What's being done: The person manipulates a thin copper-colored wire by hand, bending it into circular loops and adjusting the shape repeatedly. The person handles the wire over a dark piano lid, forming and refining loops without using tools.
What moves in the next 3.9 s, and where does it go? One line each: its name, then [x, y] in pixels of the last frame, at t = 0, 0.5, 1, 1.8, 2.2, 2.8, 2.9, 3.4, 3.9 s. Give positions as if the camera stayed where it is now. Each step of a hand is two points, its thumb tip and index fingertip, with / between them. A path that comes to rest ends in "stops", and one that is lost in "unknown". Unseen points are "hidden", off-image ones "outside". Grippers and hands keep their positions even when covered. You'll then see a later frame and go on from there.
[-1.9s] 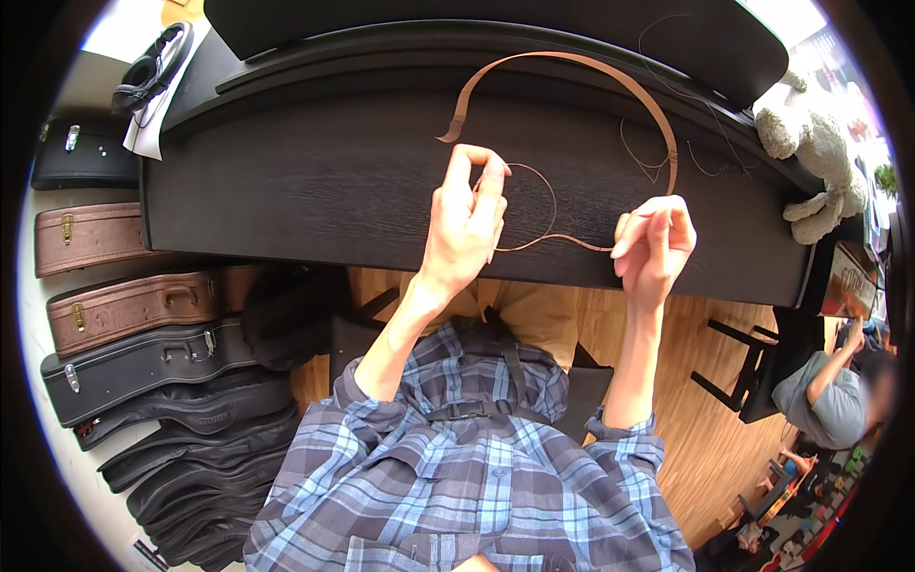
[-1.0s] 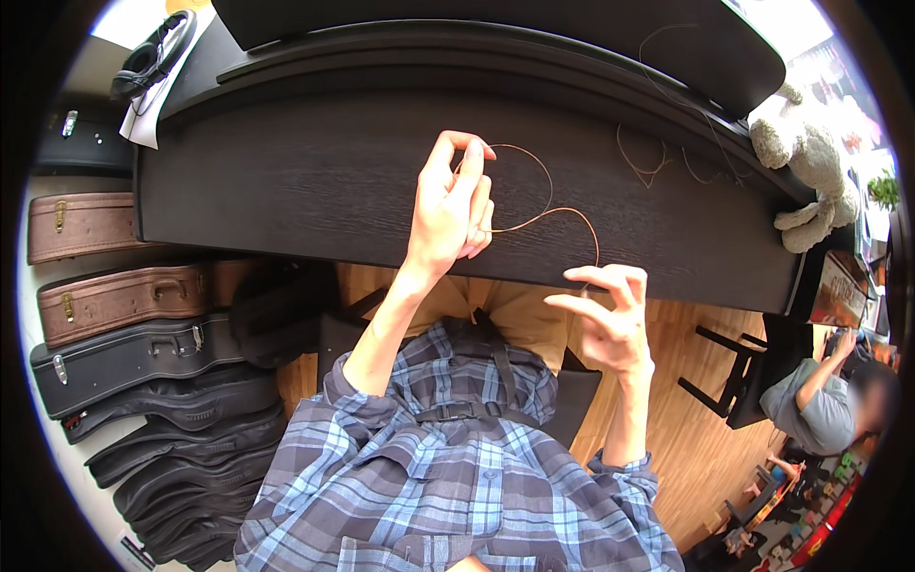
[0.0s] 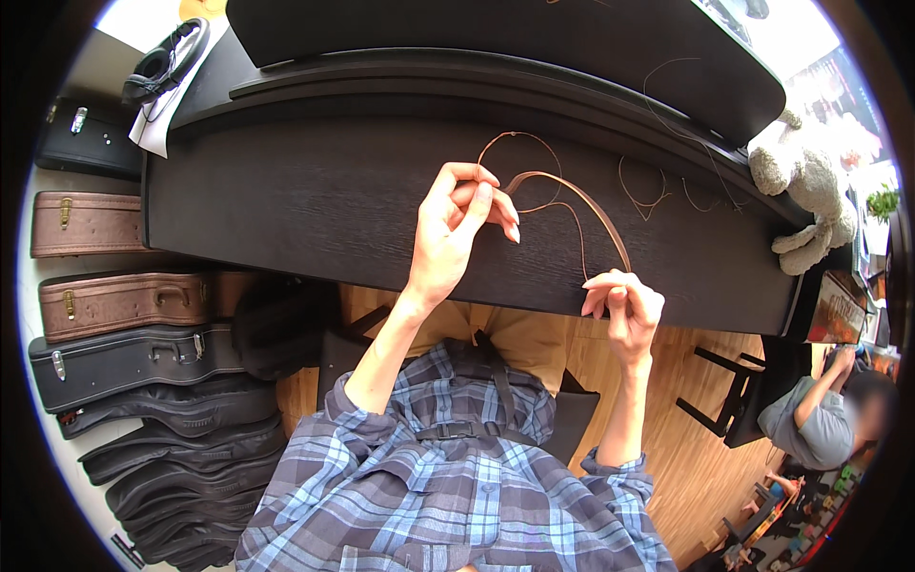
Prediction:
thin copper-colored wire: [555, 202] [540, 202] [539, 208] [572, 228] [560, 212] [556, 221] [558, 230] [544, 244] [504, 233]
left hand: [488, 186]/[493, 184] [460, 182]/[468, 176] [455, 181]/[468, 175] [508, 215]/[512, 215] [511, 223]/[515, 220] [506, 219]/[506, 226] [511, 223]/[513, 230] [488, 202]/[510, 197] [432, 185]/[455, 173]
right hand: [607, 280]/[587, 280] [655, 269]/[625, 275] [678, 269]/[660, 264] [603, 253]/[579, 256] [548, 247]/[530, 257] [626, 216]/[597, 215] [608, 190]/[572, 196] [654, 202]/[627, 198] [708, 222]/[700, 205]

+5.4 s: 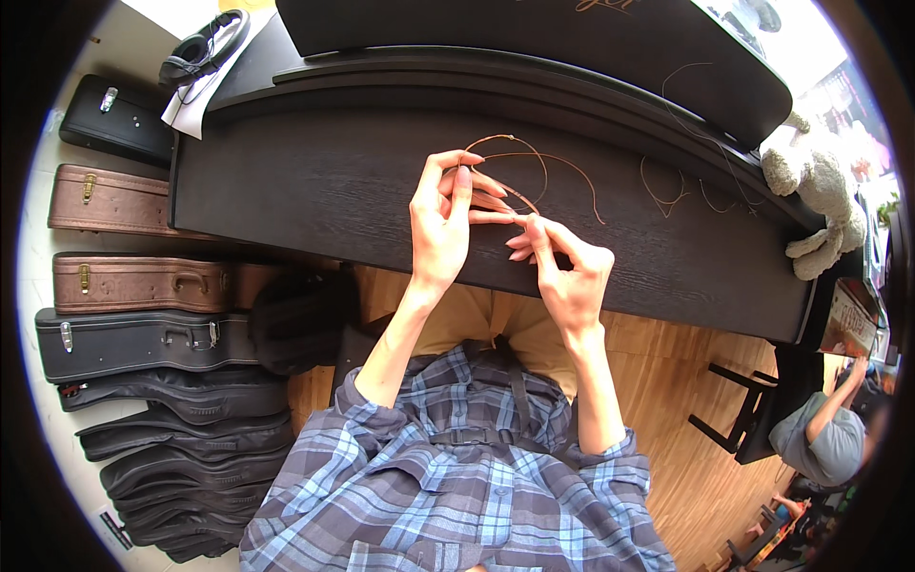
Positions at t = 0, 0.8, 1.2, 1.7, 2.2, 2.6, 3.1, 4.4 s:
thin copper-colored wire: [529, 197] [532, 196] [528, 215] [529, 234] [529, 249] [557, 228] [568, 245] [540, 226]
left hand: [465, 167]/[478, 157] [474, 190]/[496, 194] [497, 201]/[514, 197] [505, 208]/[520, 208] [523, 229]/[531, 220] [503, 212]/[518, 217] [531, 220]/[538, 229] [473, 180]/[488, 180]
right hand: [523, 226]/[521, 213] [563, 202]/[559, 213] [558, 214]/[557, 218] [606, 184]/[550, 193] [542, 196]/[537, 197] [634, 176]/[619, 177] [622, 177]/[612, 178] [661, 227]/[653, 230]

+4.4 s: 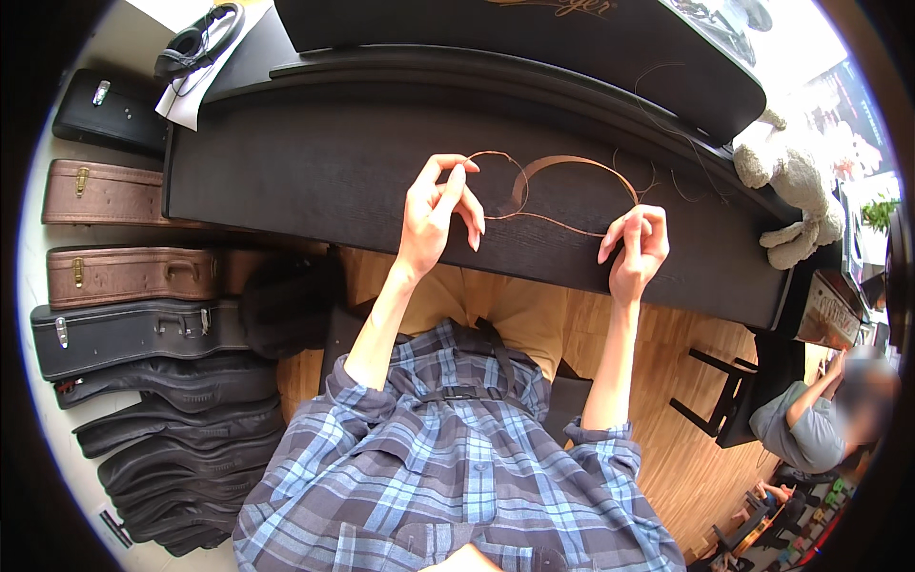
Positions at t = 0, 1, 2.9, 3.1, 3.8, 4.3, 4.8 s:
thin copper-colored wire: [520, 212] [516, 197] [537, 208] [537, 217] [540, 231] stops
left hand: [459, 169]/[473, 169] [446, 168]/[459, 168] [514, 203]/[517, 229] [512, 211]/[510, 239] [513, 209]/[520, 218] [534, 236]/[539, 250] [537, 244]/[532, 251]
right hand: [634, 214]/[627, 218] [608, 212]/[607, 212] [583, 185]/[573, 181] [567, 169]/[546, 176] [592, 158]/[578, 165] [584, 159]/[570, 165] [577, 160]/[563, 166]

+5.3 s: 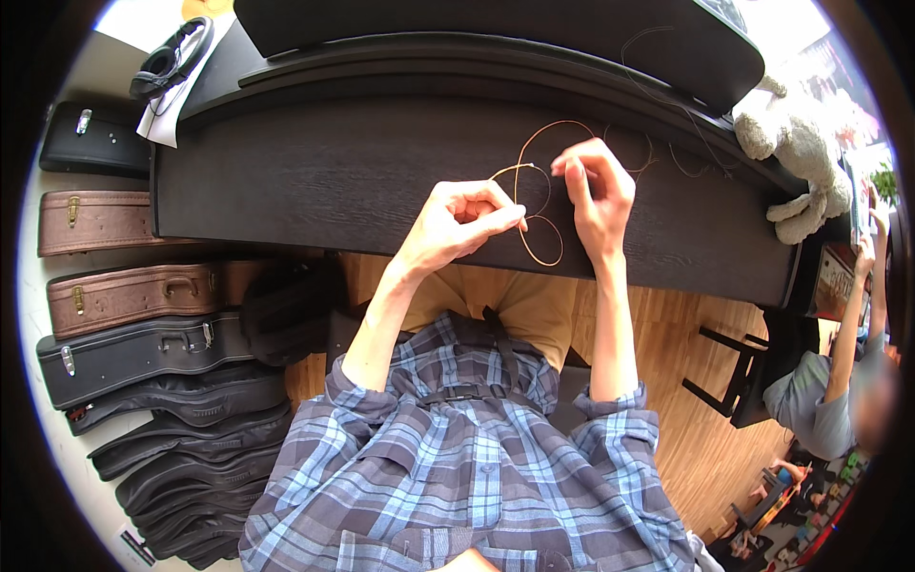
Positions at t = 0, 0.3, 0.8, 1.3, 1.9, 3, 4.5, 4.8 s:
thin copper-colored wire: [532, 203] [530, 194] [532, 178] [537, 180] [532, 184] [529, 218] [545, 188] [538, 181]
left hand: [518, 212]/[513, 225] [514, 193]/[514, 207] [482, 160]/[506, 171] [468, 155]/[488, 167] [475, 166]/[490, 178] [486, 182]/[514, 192] [493, 210]/[496, 197] [468, 179]/[478, 196]
right hand: [554, 164]/[557, 166] [525, 246]/[545, 223] [557, 210]/[561, 204] [573, 192]/[570, 186] [548, 170]/[560, 153] [526, 203]/[523, 176] [584, 166]/[585, 156] [592, 163]/[584, 159]

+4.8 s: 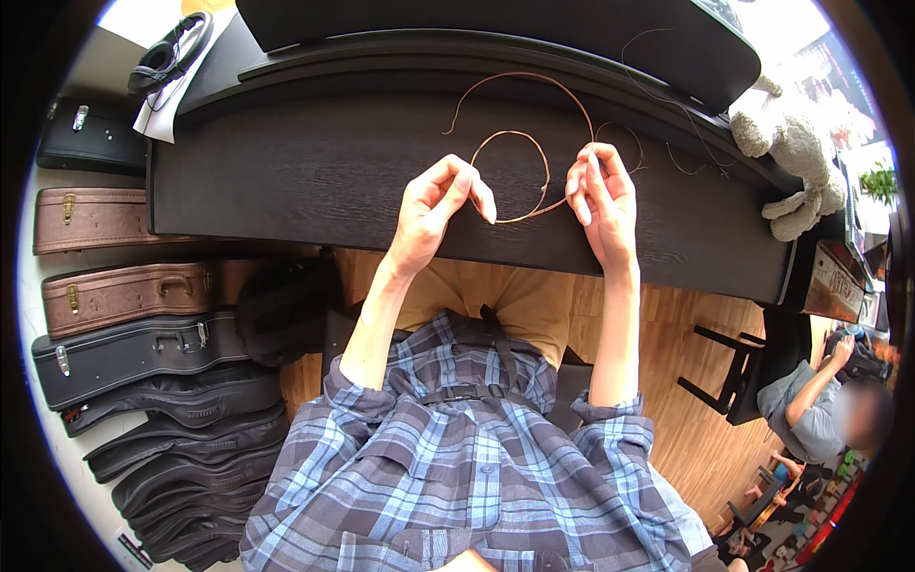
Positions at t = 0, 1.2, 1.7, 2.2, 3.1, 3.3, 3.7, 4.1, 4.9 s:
thin copper-colored wire: [536, 177] [519, 190] [528, 202] [526, 217] [486, 185] [499, 215] [542, 209] [548, 232] [525, 209]
left hand: [467, 175]/[476, 192] [451, 163]/[466, 180] [476, 174]/[483, 193] [483, 181]/[489, 201] [432, 151]/[445, 173] [447, 157]/[461, 175] [480, 198]/[482, 173] [479, 214]/[482, 205] [465, 188]/[477, 175]
right hand: [590, 160]/[581, 156] [621, 189]/[591, 204] [570, 173]/[552, 171] [552, 167]/[529, 160] [594, 148]/[595, 121] [613, 143]/[613, 117] [649, 177]/[647, 143] [629, 181]/[610, 168] [566, 203]/[570, 211]

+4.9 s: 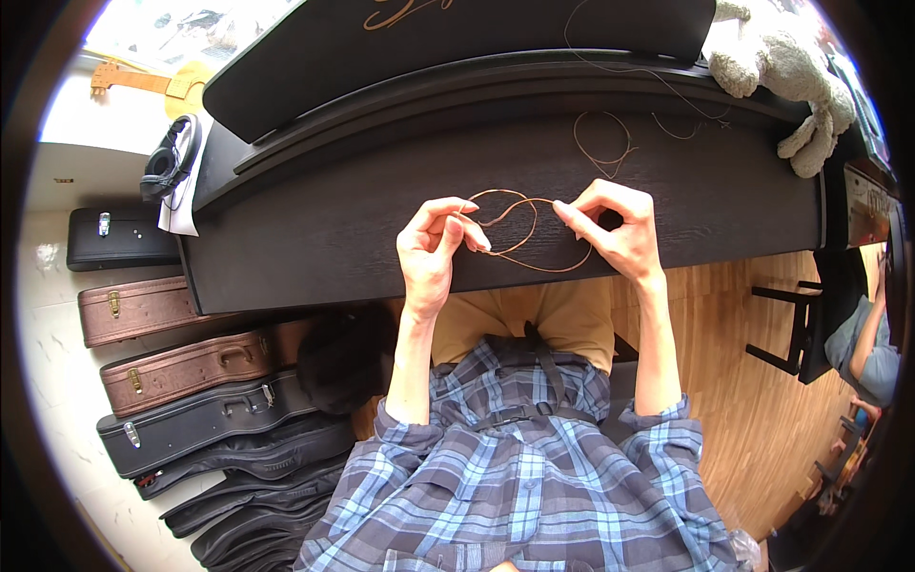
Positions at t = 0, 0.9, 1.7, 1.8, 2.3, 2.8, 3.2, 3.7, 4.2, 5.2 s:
thin copper-colored wire: [522, 226] [524, 242] [521, 246] [521, 247] [526, 242] [534, 235] [519, 216] [521, 219] [518, 235] [519, 256]
left hand: [455, 223]/[467, 205] [472, 217]/[487, 211] [471, 221]/[489, 215] [468, 220]/[486, 212] [457, 212]/[458, 187] [462, 212]/[451, 188] [482, 241]/[432, 163] [477, 226]/[438, 164] [475, 222]/[452, 178] [481, 229]/[472, 198]
right hand: [562, 207]/[571, 213] [551, 205]/[542, 201] [552, 214]/[517, 208] [554, 209]/[516, 203] [576, 181]/[547, 153] [610, 165]/[607, 129] [627, 160]/[617, 133] [578, 190]/[570, 176] [550, 207]/[543, 171] [542, 232]/[533, 230]

